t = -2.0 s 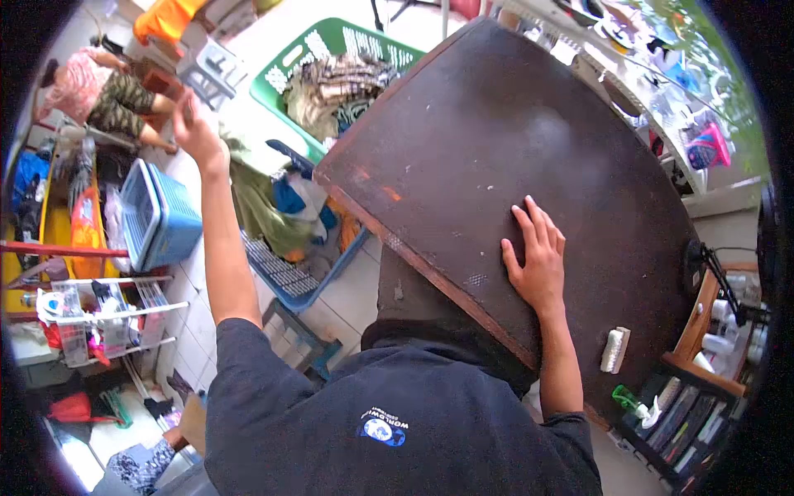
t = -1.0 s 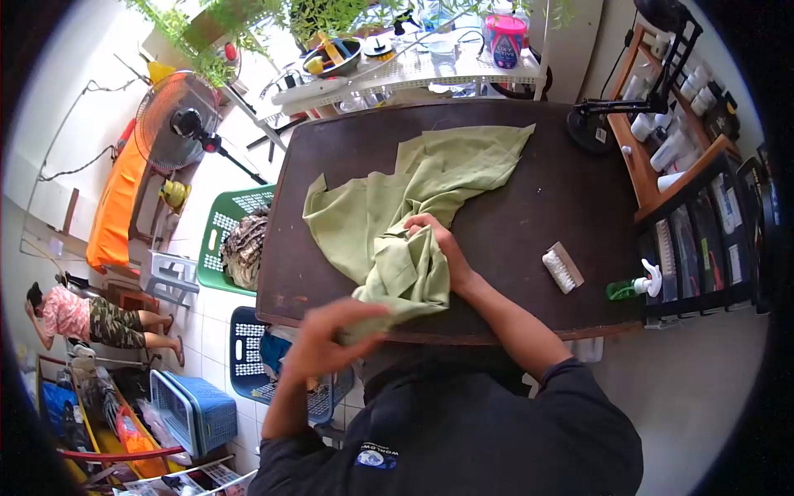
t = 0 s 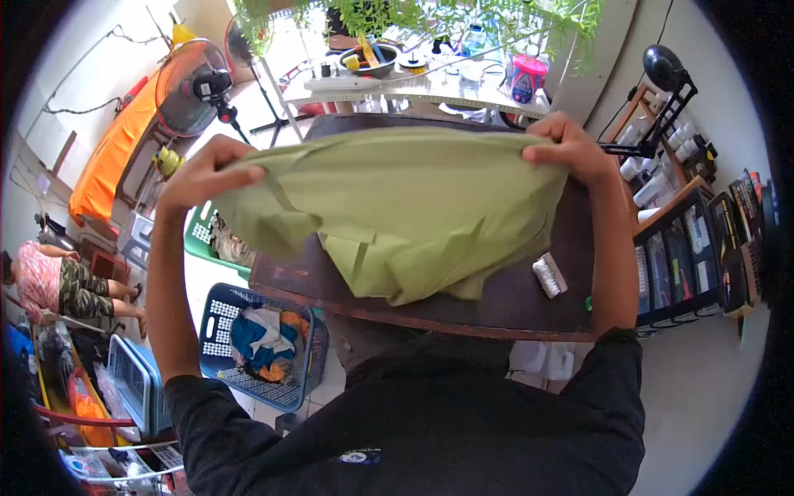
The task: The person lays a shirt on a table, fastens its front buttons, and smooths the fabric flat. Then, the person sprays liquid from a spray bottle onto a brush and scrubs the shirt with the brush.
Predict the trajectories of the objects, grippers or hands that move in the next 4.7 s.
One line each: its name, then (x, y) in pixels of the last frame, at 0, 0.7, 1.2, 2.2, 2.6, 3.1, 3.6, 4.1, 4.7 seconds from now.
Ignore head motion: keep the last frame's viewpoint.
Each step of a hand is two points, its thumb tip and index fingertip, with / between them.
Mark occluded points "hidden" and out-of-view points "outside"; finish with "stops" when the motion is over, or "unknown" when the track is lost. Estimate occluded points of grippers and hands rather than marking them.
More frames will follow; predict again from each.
light green button-up shirt: (397, 208) (383, 175) (386, 186) (409, 263) (417, 263) (444, 267) (432, 256) (447, 256) (437, 254)
left hand: (255, 180)/(255, 183) (186, 124)/(200, 114) (205, 136)/(210, 147) (434, 192)/(454, 179) (396, 208)/(402, 227) (505, 302)/(490, 317) (386, 200)/(383, 216) (391, 247)/(394, 237) (383, 207)/(386, 207)
right hand: (523, 155)/(549, 162) (563, 133)/(553, 116) (545, 145)/(532, 127) (437, 224)/(431, 205) (489, 214)/(484, 211) (460, 259)/(449, 242) (553, 229)/(548, 215) (561, 213)/(549, 193) (535, 190)/(546, 150)

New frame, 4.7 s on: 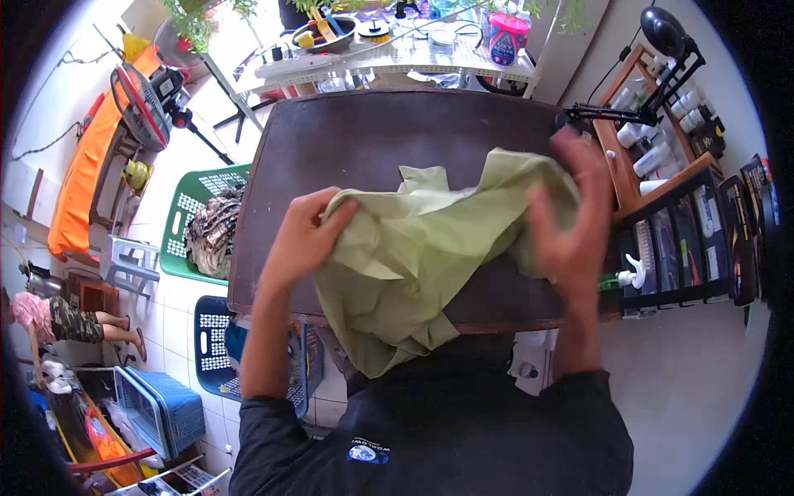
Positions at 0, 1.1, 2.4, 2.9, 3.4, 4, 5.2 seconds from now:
light green button-up shirt: (422, 254) (417, 260) (436, 307) (399, 458) (433, 250) (421, 220) (432, 220)
left hand: (352, 215)/(355, 213) (347, 265)/(342, 287) (294, 230)/(303, 187) (92, 325)/(100, 309) (304, 122)/(301, 130) (281, 143)/(288, 148) (393, 206)/(380, 182)
right hand: (540, 187)/(555, 138) (508, 282)/(497, 280) (574, 310)/(576, 295) (725, 250)/(733, 206) (500, 110)/(497, 107) (515, 129)/(519, 128) (433, 179)/(450, 168)

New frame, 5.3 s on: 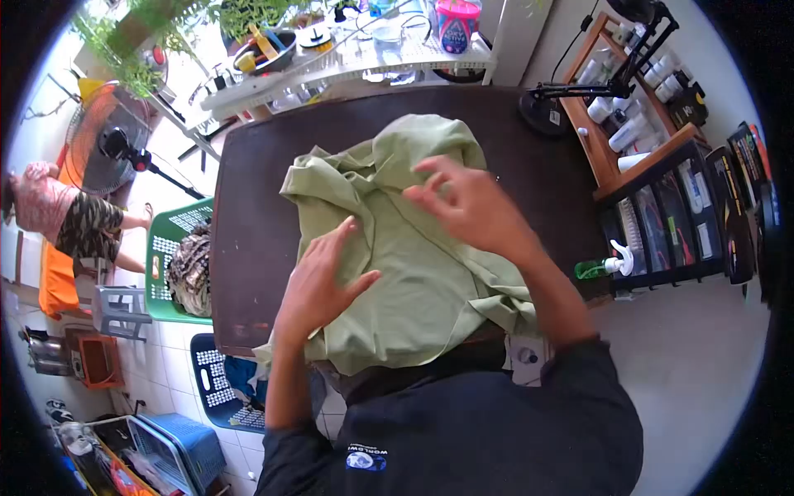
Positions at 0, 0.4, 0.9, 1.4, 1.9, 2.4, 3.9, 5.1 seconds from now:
left hand: (366, 265)/(354, 229) (339, 342)/(329, 329) (326, 322)/(317, 312) (324, 323)/(319, 318) (324, 320)/(320, 317) (323, 320)/(319, 317) (367, 241)/(354, 223) (358, 214)/(352, 210)
right hand: (416, 199)/(424, 177) (501, 277)/(507, 258) (507, 265)/(513, 253) (509, 278)/(516, 272) (510, 282)/(515, 276) (507, 281)/(505, 270) (408, 192)/(405, 169) (381, 179)/(379, 175)

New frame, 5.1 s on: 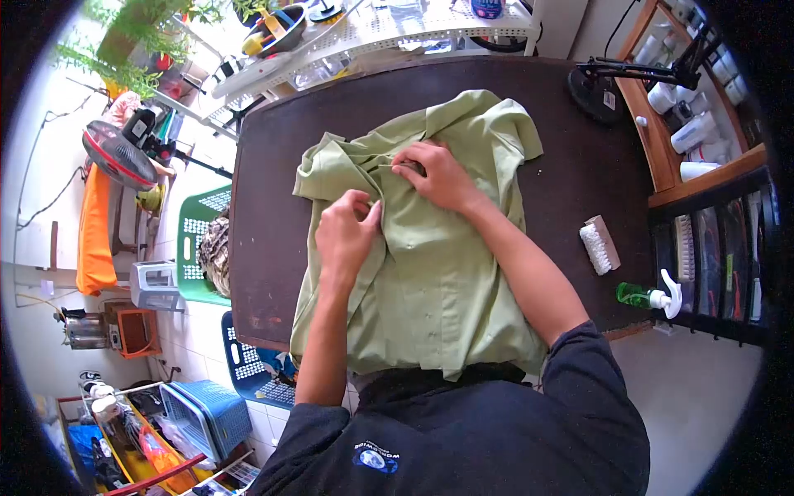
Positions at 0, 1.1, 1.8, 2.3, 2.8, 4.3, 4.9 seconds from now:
left hand: (372, 211)/(365, 206) (334, 192)/(317, 180) (362, 196)/(365, 184) (343, 203)/(340, 200) (352, 199)/(347, 194) (355, 189)/(361, 163) (361, 198)/(369, 169)

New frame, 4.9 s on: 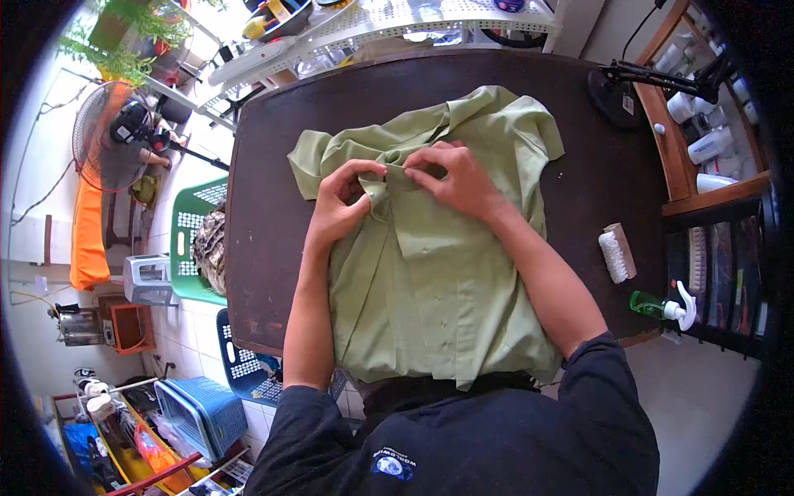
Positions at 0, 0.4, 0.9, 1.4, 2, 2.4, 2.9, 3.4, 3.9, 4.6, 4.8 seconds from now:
left hand: (371, 197)/(380, 166) (373, 196)/(370, 175) (382, 195)/(384, 175) (387, 193)/(387, 183) (389, 191)/(388, 180) (391, 190)/(392, 182) (388, 190)/(391, 184) (387, 190)/(391, 185) (387, 188)/(387, 182) (376, 181)/(378, 174) (367, 175)/(372, 164)
right hand: (414, 177)/(409, 165) (403, 188)/(399, 182) (405, 185)/(400, 177) (409, 184)/(404, 179) (409, 184)/(404, 180) (408, 183)/(403, 179) (407, 181)/(404, 176) (405, 181)/(403, 179) (406, 182)/(401, 179) (407, 174)/(403, 169) (411, 166)/(405, 159)

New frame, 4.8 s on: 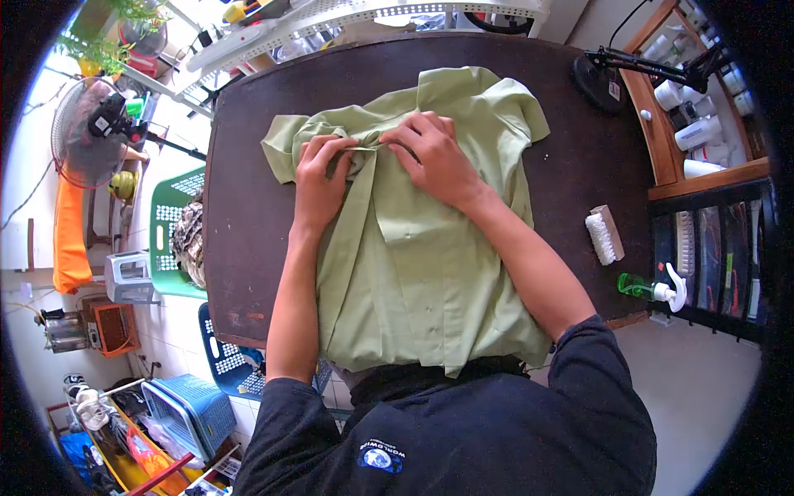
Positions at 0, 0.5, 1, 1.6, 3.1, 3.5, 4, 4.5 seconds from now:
left hand: (349, 157)/(354, 146) (370, 186)/(359, 178) (368, 185)/(357, 183) (362, 177)/(361, 175) (374, 197)/(373, 193) stops
right hand: (395, 148)/(389, 140) (394, 151)/(387, 136) (404, 156)/(393, 138) (402, 161)/(396, 147) (400, 181)/(419, 179) (407, 187)/(421, 186) (395, 180)/(420, 181) (394, 182)/(417, 184)

